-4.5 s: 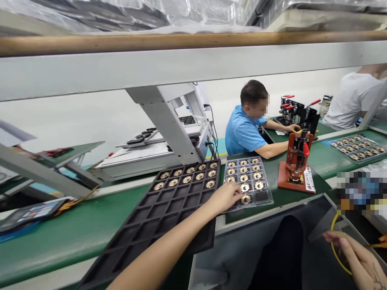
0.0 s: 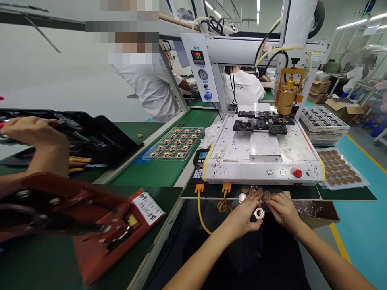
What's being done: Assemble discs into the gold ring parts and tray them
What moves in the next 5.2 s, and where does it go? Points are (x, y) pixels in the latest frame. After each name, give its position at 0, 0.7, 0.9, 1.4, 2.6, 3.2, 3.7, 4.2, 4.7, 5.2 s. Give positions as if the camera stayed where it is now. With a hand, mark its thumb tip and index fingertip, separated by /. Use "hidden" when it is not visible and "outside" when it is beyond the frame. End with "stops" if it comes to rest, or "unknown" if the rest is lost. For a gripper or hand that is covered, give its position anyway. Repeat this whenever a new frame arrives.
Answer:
gold ring part: (259, 213) (265, 200) (265, 201) (258, 219) (247, 231) (249, 230) (242, 224) (219, 244) (169, 242) (106, 246)
small brown disc: (267, 196) (288, 203) (288, 200) (272, 213) (252, 229) (253, 230) (246, 221) (226, 236) (188, 223) (136, 225)
left hand: (259, 223)/(263, 211) (264, 203)/(266, 197) (265, 206)/(267, 198) (258, 217)/(258, 207) (247, 231)/(254, 215) (254, 233)/(257, 217) (245, 230)/(243, 209) (228, 233)/(233, 233) outside unknown
right hand: (270, 205)/(263, 202) (291, 202)/(287, 201) (289, 198)/(285, 197) (273, 207)/(273, 211) (256, 222)/(262, 231) (256, 224)/(262, 233) (250, 223)/(251, 225) (236, 243)/(221, 229) (198, 227)/(185, 217) (142, 232)/(141, 220)

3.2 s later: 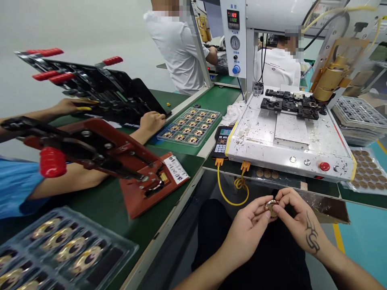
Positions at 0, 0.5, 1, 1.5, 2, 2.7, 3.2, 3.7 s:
gold ring part: (272, 208) (266, 199) (248, 208) (218, 187) (170, 179) (155, 180) (142, 195) (142, 195)
gold ring part: (154, 188) (154, 188) (154, 188) (154, 188) (154, 188) (143, 187) outside hidden
small brown disc: (272, 209) (267, 199) (248, 208) (218, 187) (172, 178) (157, 180) (138, 193) hidden
red-handled toggle press lever: (53, 162) (53, 162) (53, 162) (65, 174) outside outside outside outside
left hand: (274, 212)/(275, 198) (265, 207)/(264, 188) (251, 206)/(254, 207) (77, 179)/(79, 204) unknown
right hand: (276, 205)/(280, 214) (270, 202)/(270, 204) (256, 216)/(244, 200) (225, 193)/(215, 181) (176, 185)/(175, 175) (165, 181)/(162, 178) (141, 190)/(151, 182) unknown

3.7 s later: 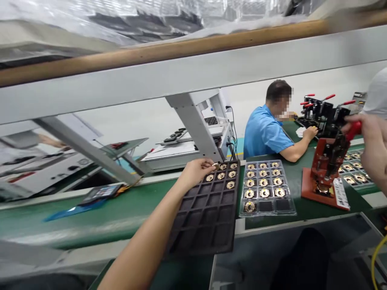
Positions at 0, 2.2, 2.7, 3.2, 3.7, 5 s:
gold ring part: (214, 166) hidden hidden (220, 188) stops
full clear tray of gold rings: (354, 168) (371, 163) outside (386, 231) (348, 277) hidden
red-handled toggle press lever: (354, 129) (343, 157) stops
left hand: (218, 167)/(214, 166) (375, 157)/(376, 160) outside (310, 227)/(312, 230) (273, 203)/(268, 204) (274, 214)/(273, 215)
right hand: (362, 124)/(342, 120) outside outside unknown

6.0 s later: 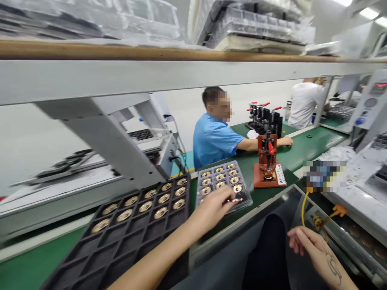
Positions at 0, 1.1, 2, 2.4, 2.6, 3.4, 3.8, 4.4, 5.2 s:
gold ring part: hidden outside outside outside outside (357, 257) (349, 251) (372, 254) (371, 254)
gold ring part: (230, 199) outside outside outside outside outside stops
small brown disc: hidden hidden hidden hidden hidden (379, 252) outside outside outside
left hand: (233, 200)/(233, 205) outside outside outside outside (347, 258)/(367, 260) (337, 246)/(355, 253) (367, 258)/(380, 258) (375, 250)/(373, 248)
right hand: (295, 230)/(286, 237) outside outside outside outside outside/(379, 253) (366, 251)/(364, 248) outside outside

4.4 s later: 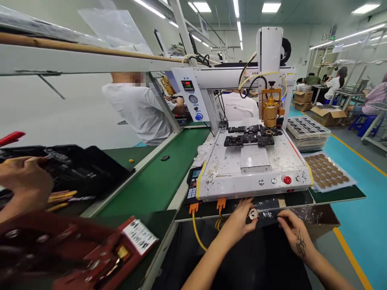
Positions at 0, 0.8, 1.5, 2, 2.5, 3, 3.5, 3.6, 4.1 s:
gold ring part: (253, 214) (241, 235) (240, 245) (240, 245) (241, 242) (230, 244) (207, 263) (200, 267) (160, 252)
small brown disc: (280, 217) (258, 230) (239, 244) (238, 247) (239, 243) (228, 246) (204, 266) (197, 270) (153, 258)
left hand: (253, 220)/(256, 212) (239, 234)/(244, 224) (235, 245)/(243, 228) (235, 249)/(243, 230) (241, 250)/(245, 233) (230, 252)/(229, 239) (208, 262)/(213, 263) (202, 265)/(207, 268) (6, 289)/outside
right hand: (279, 219)/(277, 218) (260, 224)/(265, 231) (246, 237)/(253, 245) (245, 239)/(252, 248) (247, 240)/(254, 246) (232, 244)/(238, 244) (218, 268)/(199, 258) (213, 268)/(190, 265) (171, 257)/(157, 250)

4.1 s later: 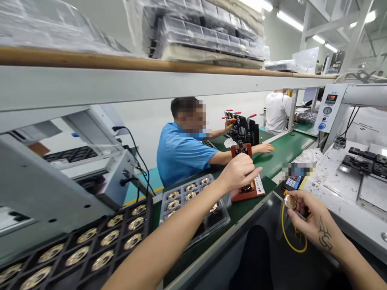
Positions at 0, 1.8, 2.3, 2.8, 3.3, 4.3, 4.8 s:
gold ring part: (291, 201) (244, 190) (244, 190) (244, 190) (244, 190) hidden hidden
gold ring part: (246, 188) (140, 193) outside outside outside hidden hidden
gold ring part: (213, 207) (213, 207) (213, 207) (213, 207) (213, 207) outside outside
small brown disc: (291, 201) (243, 188) hidden hidden hidden hidden hidden
red-handled toggle press lever: (243, 164) (249, 133) (243, 152) (243, 159) (243, 159) (243, 159) hidden
left hand: (263, 167)/(250, 177) (148, 193)/(151, 186) (24, 283)/outside (104, 255)/(108, 257) (214, 208)/(208, 211) (363, 202)/(378, 180) outside
right hand: (291, 210)/(288, 199) (252, 142)/(252, 152) (242, 171)/(235, 167) unknown

